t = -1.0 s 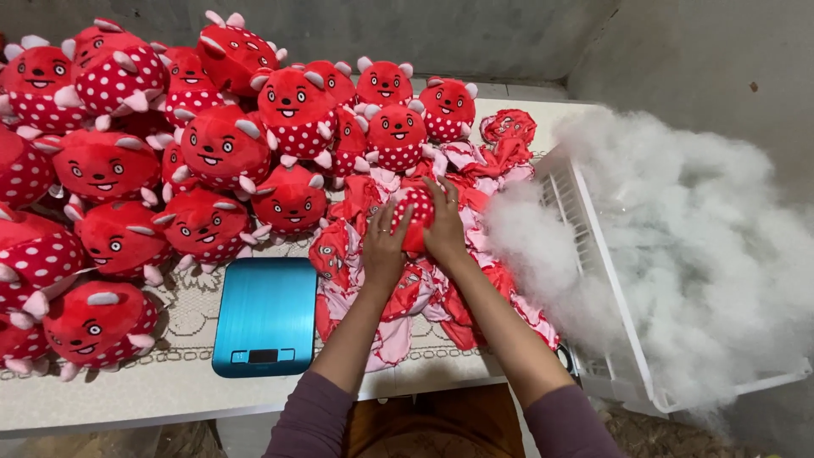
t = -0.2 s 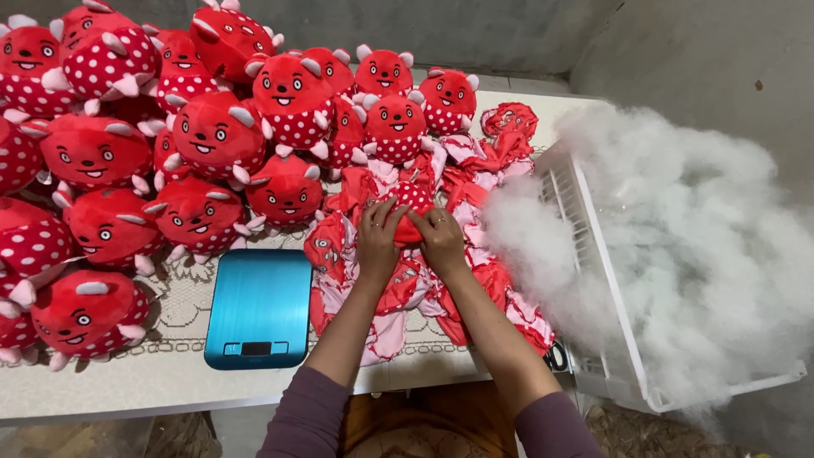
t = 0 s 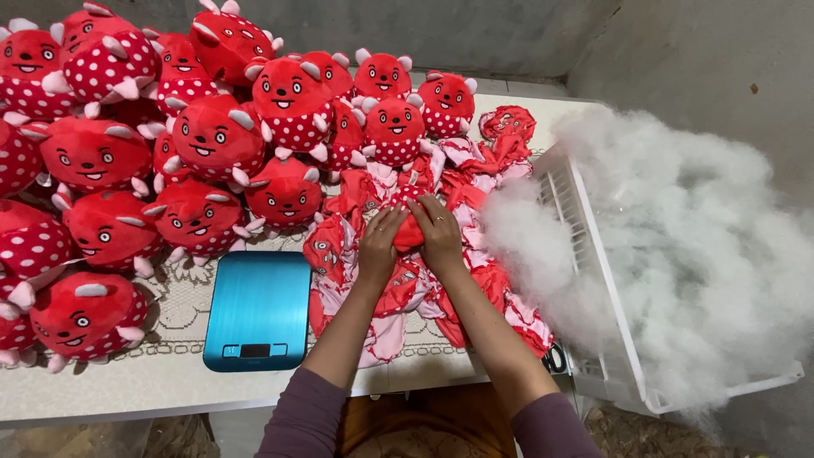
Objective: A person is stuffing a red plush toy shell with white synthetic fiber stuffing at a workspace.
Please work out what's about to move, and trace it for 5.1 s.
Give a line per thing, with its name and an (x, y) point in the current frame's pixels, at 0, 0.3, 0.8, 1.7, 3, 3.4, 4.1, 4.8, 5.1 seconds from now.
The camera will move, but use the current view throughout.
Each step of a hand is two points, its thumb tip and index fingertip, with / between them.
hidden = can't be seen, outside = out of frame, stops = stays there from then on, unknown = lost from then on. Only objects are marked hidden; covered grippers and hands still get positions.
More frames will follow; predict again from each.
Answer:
left hand: (391, 227)/(408, 212) (406, 233)/(422, 221) (410, 228)/(412, 210) (394, 225)/(404, 204) (397, 228)/(405, 211) (387, 229)/(400, 219) (390, 226)/(397, 212) (394, 224)/(401, 206) (392, 222)/(401, 203)

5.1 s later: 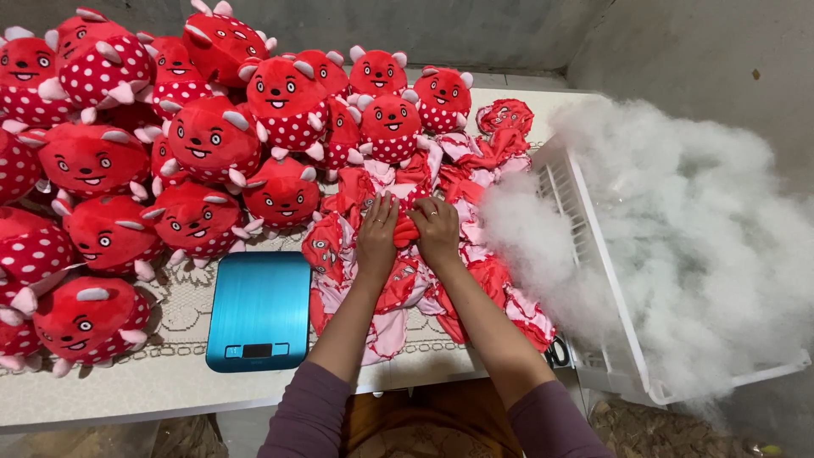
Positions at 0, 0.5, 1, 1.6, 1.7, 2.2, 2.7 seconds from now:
left hand: (390, 220)/(398, 200) (391, 223)/(400, 204) (394, 219)/(401, 199) (407, 229)/(413, 199) (412, 240)/(418, 206) (462, 221)/(468, 183) (477, 215)/(472, 214)
right hand: (412, 214)/(409, 213) (418, 220)/(405, 208) (416, 220)/(406, 192) (421, 229)/(411, 197) (421, 233)/(412, 196) (481, 216)/(478, 204) (472, 228)/(498, 185)

